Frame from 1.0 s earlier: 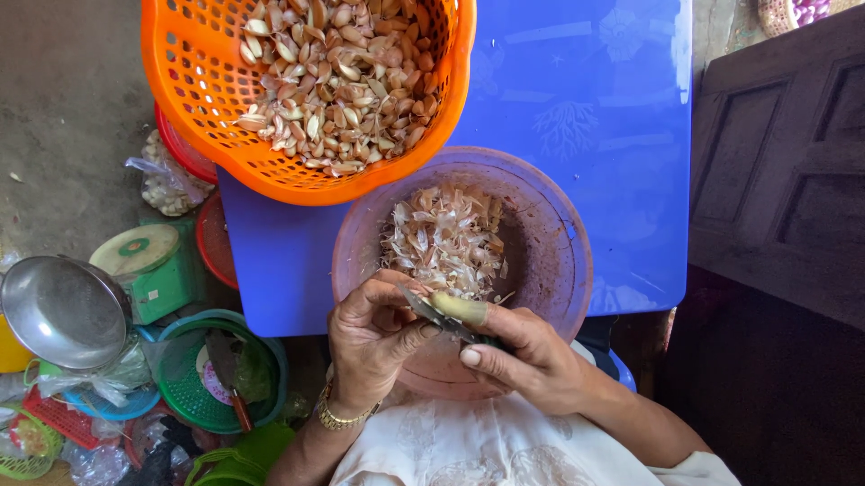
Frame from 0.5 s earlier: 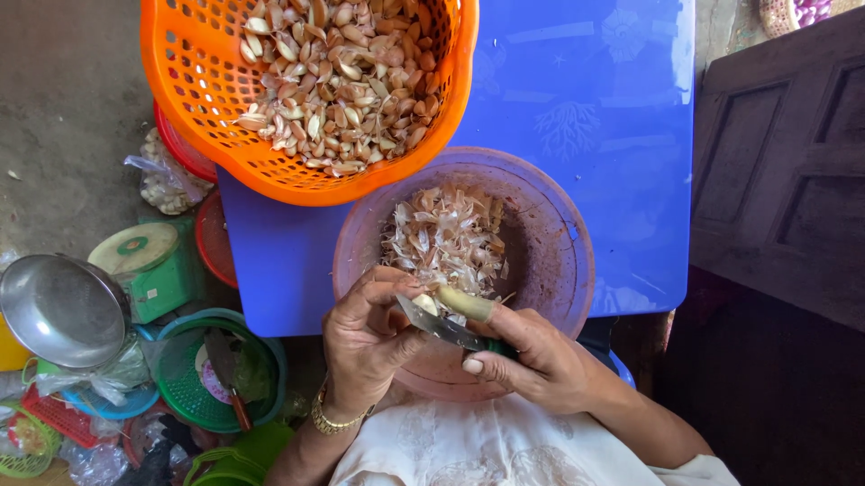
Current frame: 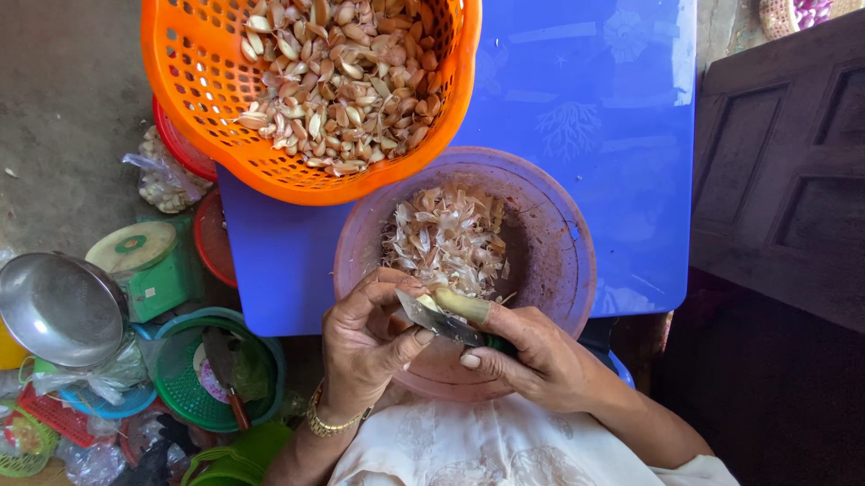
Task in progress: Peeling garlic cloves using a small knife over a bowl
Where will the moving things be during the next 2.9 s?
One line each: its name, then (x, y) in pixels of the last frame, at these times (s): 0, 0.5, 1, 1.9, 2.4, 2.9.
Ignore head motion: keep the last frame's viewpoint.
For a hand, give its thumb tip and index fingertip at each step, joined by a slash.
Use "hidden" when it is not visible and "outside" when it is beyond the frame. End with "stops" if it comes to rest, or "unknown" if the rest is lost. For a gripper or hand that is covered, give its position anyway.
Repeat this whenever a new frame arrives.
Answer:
small knife with dark handle: (451, 327) (476, 309) (480, 305) (448, 332) (447, 329) (453, 321)
left hand: (430, 333)/(419, 298) (429, 323)/(429, 285) (417, 311)/(421, 282) (415, 331)/(416, 286) (424, 331)/(420, 297) (437, 329)/(429, 293)
right hand: (466, 358)/(438, 294) (479, 335)/(456, 277) (483, 327)/(465, 261) (467, 359)/(436, 289) (464, 357)/(432, 295) (472, 351)/(438, 293)

